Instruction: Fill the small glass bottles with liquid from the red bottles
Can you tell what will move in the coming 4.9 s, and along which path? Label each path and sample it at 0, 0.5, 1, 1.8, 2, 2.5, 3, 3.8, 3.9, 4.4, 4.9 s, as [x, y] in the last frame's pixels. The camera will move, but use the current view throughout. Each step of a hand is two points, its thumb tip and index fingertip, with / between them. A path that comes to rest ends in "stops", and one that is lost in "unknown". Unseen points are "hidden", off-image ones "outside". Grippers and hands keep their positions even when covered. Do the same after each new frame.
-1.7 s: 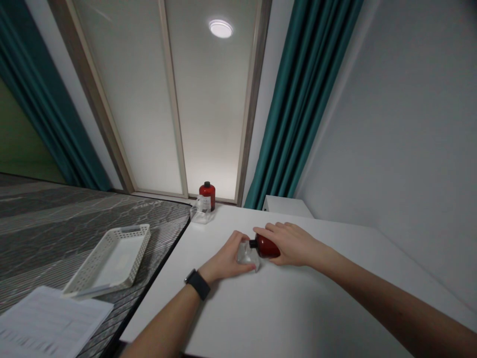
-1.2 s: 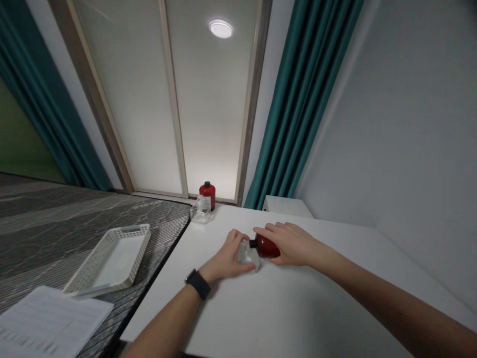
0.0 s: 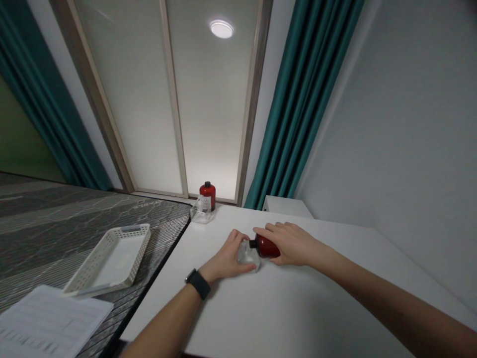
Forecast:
left hand: [254, 268]/[252, 243] [253, 268]/[252, 243] [254, 269]/[253, 244] [252, 270]/[252, 243] [250, 265]/[252, 243] [243, 249]/[245, 244] [244, 241]/[247, 241] stops

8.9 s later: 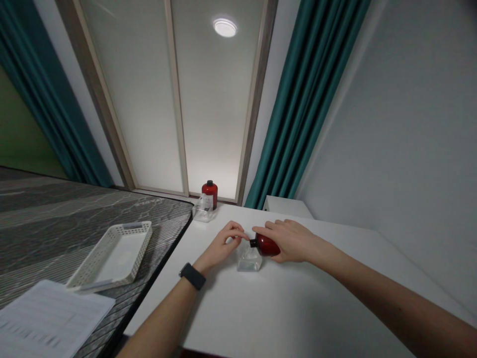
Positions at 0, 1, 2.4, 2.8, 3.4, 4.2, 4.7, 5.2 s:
open red bottle: [268, 245] [269, 245] [278, 245] [267, 228] [263, 222] stops
small square glass bottle: [250, 259] [250, 259] [251, 253] [250, 252] [251, 252] [252, 253] [252, 252] [256, 251]
left hand: [245, 237]/[250, 243] [244, 237]/[250, 242] [251, 250]/[254, 235] [250, 251]/[251, 238] [252, 251]/[251, 241] [251, 251]/[251, 241] [250, 261]/[250, 241] [253, 260]/[254, 239]
right hand: [272, 255]/[254, 231] [272, 254]/[254, 231] [272, 246]/[276, 225] [263, 230]/[270, 214] [259, 224]/[275, 204] [260, 264]/[256, 245] [261, 262]/[257, 244] [263, 261]/[260, 244]

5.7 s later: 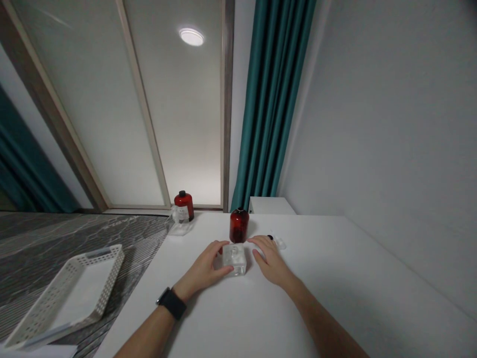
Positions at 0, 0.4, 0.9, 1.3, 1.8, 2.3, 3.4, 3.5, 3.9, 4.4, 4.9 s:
clear bottle stopper: [280, 243] [280, 243] [282, 242] [283, 241] [255, 241] [253, 261] [251, 244] [245, 247] [239, 253] stops
left hand: [230, 266]/[231, 245] [230, 265]/[232, 246] [230, 264]/[232, 245] [230, 264]/[232, 245] [231, 266]/[232, 245] [231, 267]/[232, 245] [235, 274]/[237, 250] stops
right hand: [255, 250]/[247, 242] [279, 245]/[275, 234] [285, 249]/[276, 235] [283, 244]/[277, 235] [256, 250]/[252, 237] [257, 265]/[249, 256] [251, 249]/[249, 237] [248, 251]/[244, 240] [240, 257]/[234, 247] [243, 259]/[237, 245] [241, 261]/[236, 247]

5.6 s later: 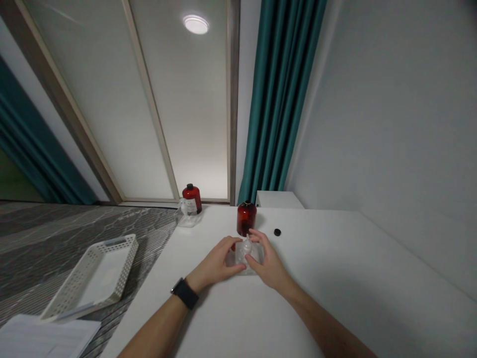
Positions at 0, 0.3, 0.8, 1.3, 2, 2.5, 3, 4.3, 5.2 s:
right hand: [249, 256]/[250, 231] [249, 255]/[251, 230] [249, 257]/[248, 233] [250, 256]/[248, 234] [249, 256]/[247, 233] [249, 255]/[245, 234] [248, 255]/[245, 235] [257, 260]/[243, 242] [251, 260]/[244, 240]

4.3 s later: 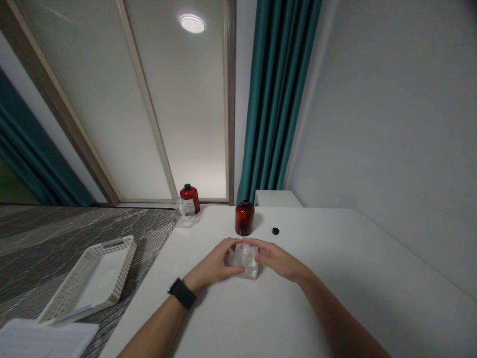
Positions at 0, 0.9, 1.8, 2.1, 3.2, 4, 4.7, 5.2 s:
small square glass bottle: [246, 262] [245, 262] [245, 258] [245, 257] [301, 235] [314, 216] [313, 208] [310, 208]
clear bottle stopper: [246, 250] [245, 250] [245, 247] [245, 246] [304, 227] [317, 211] [315, 203] [312, 204]
left hand: [243, 270]/[245, 243] [243, 271]/[246, 242] [238, 262]/[241, 244] [238, 262]/[241, 244] [256, 259]/[260, 249] [295, 250]/[297, 229] [308, 219]/[304, 201] [310, 220]/[302, 201]
right hand: [254, 258]/[241, 241] [249, 259]/[242, 239] [243, 271]/[244, 234] [238, 275]/[245, 231] [297, 241]/[302, 219] [309, 220]/[316, 208] [307, 216]/[318, 198] [316, 218]/[319, 198]

